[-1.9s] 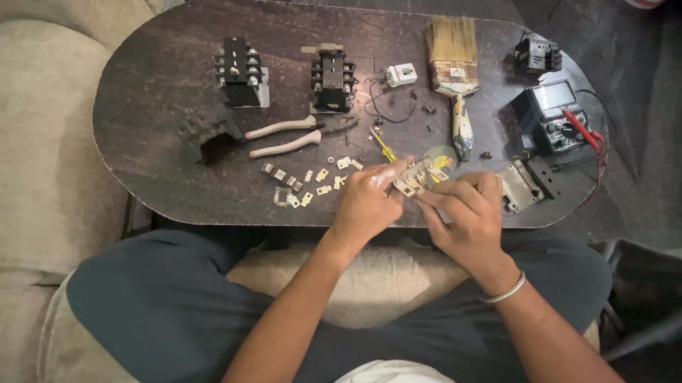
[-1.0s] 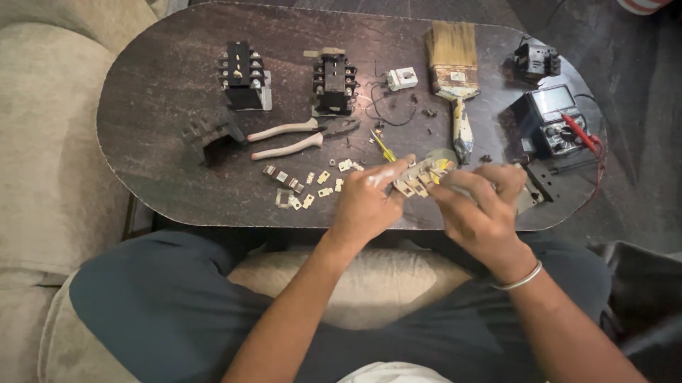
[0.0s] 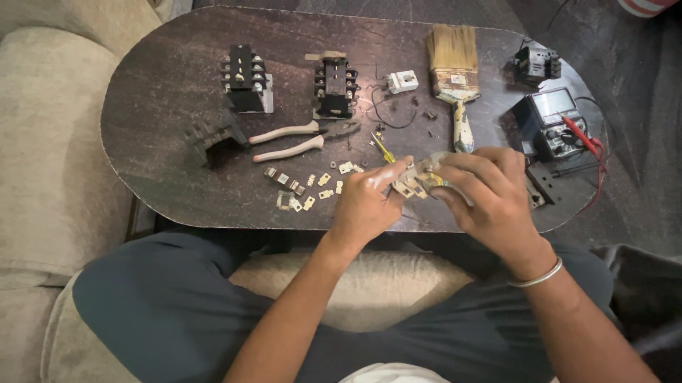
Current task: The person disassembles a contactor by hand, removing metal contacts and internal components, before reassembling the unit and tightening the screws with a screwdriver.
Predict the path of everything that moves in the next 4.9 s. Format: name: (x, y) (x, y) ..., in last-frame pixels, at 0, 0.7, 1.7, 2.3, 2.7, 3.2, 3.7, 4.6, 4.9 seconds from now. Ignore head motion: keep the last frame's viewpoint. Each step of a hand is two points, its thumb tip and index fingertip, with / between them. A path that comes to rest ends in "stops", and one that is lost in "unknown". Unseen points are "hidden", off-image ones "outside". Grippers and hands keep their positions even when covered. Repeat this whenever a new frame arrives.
grey contact carrier with brass contacts: (420, 178) (429, 188) (436, 181) (433, 172) stops
left hand: (406, 186)/(410, 157) (407, 202)/(426, 164) (430, 196)/(434, 180) (428, 184)/(427, 173) (431, 193)/(428, 167) (435, 193)/(432, 184) (432, 192)/(429, 179) (434, 187)/(427, 174) (434, 187)/(425, 180)

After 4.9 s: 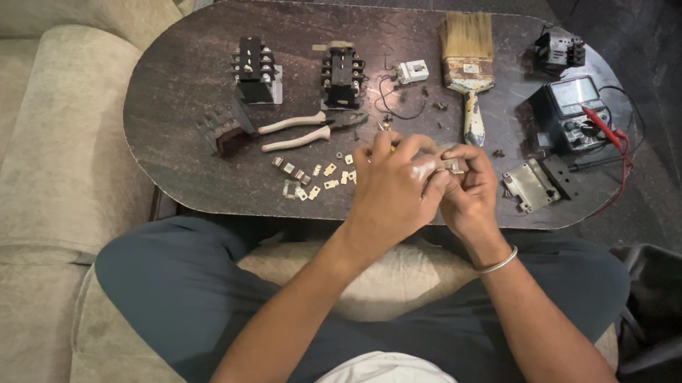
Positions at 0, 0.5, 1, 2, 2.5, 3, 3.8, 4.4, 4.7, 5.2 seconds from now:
grey contact carrier with brass contacts: (448, 166) (440, 167) (433, 177) (427, 180) (434, 174) (434, 166) (436, 169) (444, 162) (449, 165) (441, 168)
black ribbed contactor cover: (227, 130) (227, 130) (227, 130) (227, 130) (227, 130) (227, 130) (227, 130) (213, 116) (207, 110) (197, 100)
left hand: (446, 180)/(437, 172) (437, 172)/(433, 158) (432, 150)/(422, 146) (454, 156)/(430, 151) (427, 172)/(419, 173) (430, 179)/(406, 169) (415, 182)/(412, 179) (243, 80)/(220, 65) (240, 137)/(210, 88) (230, 104)/(207, 89)
right hand: (444, 176)/(451, 156) (441, 176)/(441, 160) (444, 180)/(440, 163) (440, 176)/(434, 161) (446, 176)/(440, 161) (449, 172)/(443, 157) (451, 172)/(442, 158) (458, 166)/(455, 159) (462, 171)/(460, 162) (457, 171)/(453, 162)

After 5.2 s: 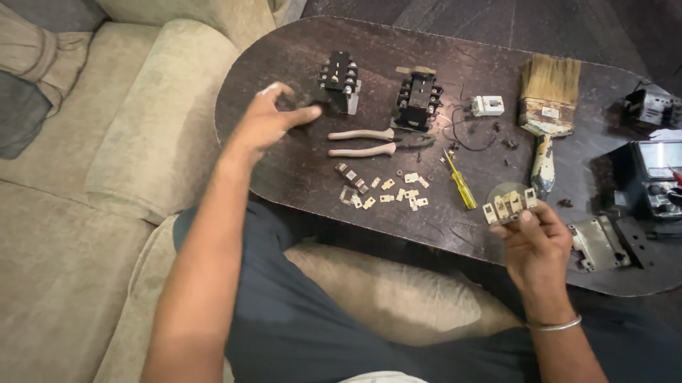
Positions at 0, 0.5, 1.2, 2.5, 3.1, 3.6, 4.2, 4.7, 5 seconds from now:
grey contact carrier with brass contacts: (509, 206) (493, 210) (508, 208) (508, 199) (505, 201) (505, 198) stops
black ribbed contactor cover: (295, 107) (442, 170) (489, 182) (490, 172) (495, 181) (497, 182) (501, 182) stops
left hand: (319, 114)/(300, 99) (424, 150)/(446, 163) (489, 172)/(470, 172) (488, 164)/(472, 166) (499, 174)/(477, 171) (494, 170)/(480, 173) (489, 163)/(481, 175) (489, 166)/(484, 171) (490, 164)/(487, 170)
right hand: (526, 213)/(524, 203) (517, 216)/(515, 205) (529, 215)/(527, 207) (530, 200)/(525, 201) (527, 198)/(522, 199) (523, 192)/(526, 191) (521, 189)/(529, 190) (524, 190)/(534, 193) (524, 191)/(537, 194)

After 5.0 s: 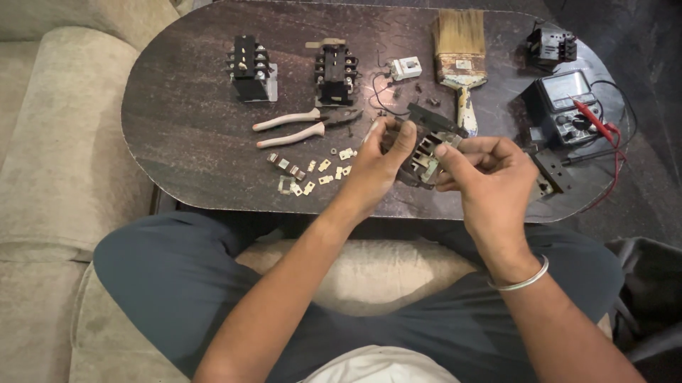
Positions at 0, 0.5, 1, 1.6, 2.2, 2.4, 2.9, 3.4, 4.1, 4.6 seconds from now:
grey contact carrier with brass contacts: (432, 156) (429, 153) (418, 143) (415, 137) (418, 126) (414, 119) (391, 118) (486, 165) (421, 141) (422, 164)
black ribbed contactor cover: (425, 141) (422, 140) (405, 126) (404, 121) (408, 109) (403, 105) (375, 109) (457, 146) (404, 131) (408, 155)
left hand: (409, 127)/(412, 133) (405, 120)/(410, 133) (417, 129)/(387, 115) (409, 137)/(385, 109) (413, 118)/(391, 98) (401, 109)/(393, 109) (367, 109)/(369, 108) (451, 154)/(442, 139) (386, 133)/(397, 132) (406, 156)/(400, 154)
right hand: (444, 148)/(457, 148) (444, 145)/(456, 144) (430, 140)/(428, 135) (421, 137)/(418, 130) (424, 126)/(419, 123) (428, 117)/(429, 117) (386, 263)/(390, 258) (375, 256)/(375, 249) (377, 288)/(373, 277) (454, 173)/(446, 169)

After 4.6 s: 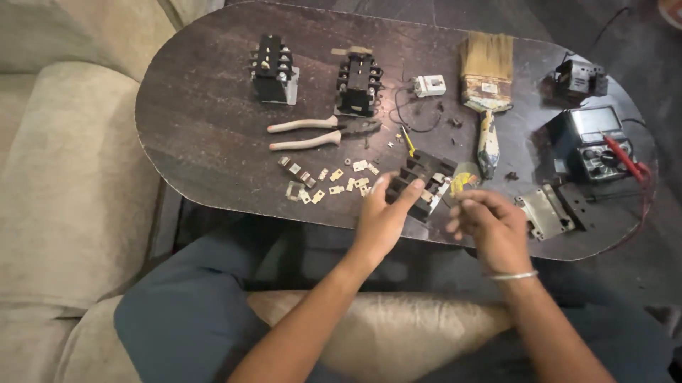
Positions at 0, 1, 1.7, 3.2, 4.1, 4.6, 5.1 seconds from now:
grey contact carrier with brass contacts: (434, 193) (452, 179) (459, 174) (436, 171) (444, 171) stops
black ribbed contactor cover: (420, 183) (411, 141) (409, 142) (381, 129) stops
left hand: (418, 184)/(410, 180) (410, 155)/(394, 147) (406, 178)/(395, 137) (428, 178)/(427, 164) (430, 181)/(430, 163) stops
right hand: (468, 203)/(458, 197) (458, 178)/(450, 184) (468, 180)/(458, 184) (447, 191)/(434, 177) (481, 165)/(484, 157) (464, 169)/(465, 159) (461, 180)/(458, 170)

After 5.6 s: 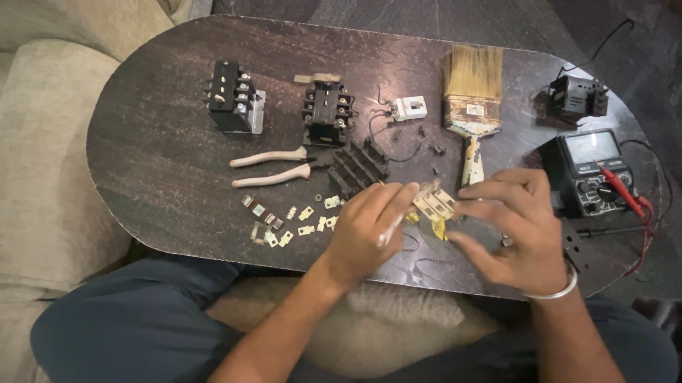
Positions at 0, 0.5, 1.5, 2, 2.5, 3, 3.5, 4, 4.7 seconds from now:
grey contact carrier with brass contacts: (430, 202) (429, 201) (419, 203) (404, 180) (396, 170) (395, 169) (411, 189) (406, 188) (415, 195)
left hand: (395, 214)/(413, 183) (403, 212)/(414, 189) (397, 211)/(411, 185) (384, 186)/(385, 165) (373, 183)/(370, 158) (377, 185)/(369, 160) (408, 205)/(403, 181) (410, 198)/(403, 171) (405, 199)/(399, 176)
right hand: (449, 231)/(459, 207) (448, 231)/(441, 215) (434, 210)/(442, 205) (428, 210)/(456, 170) (395, 211)/(395, 197) (412, 212)/(410, 203) (427, 186)/(426, 162) (427, 195)/(418, 185) (429, 220)/(438, 183)

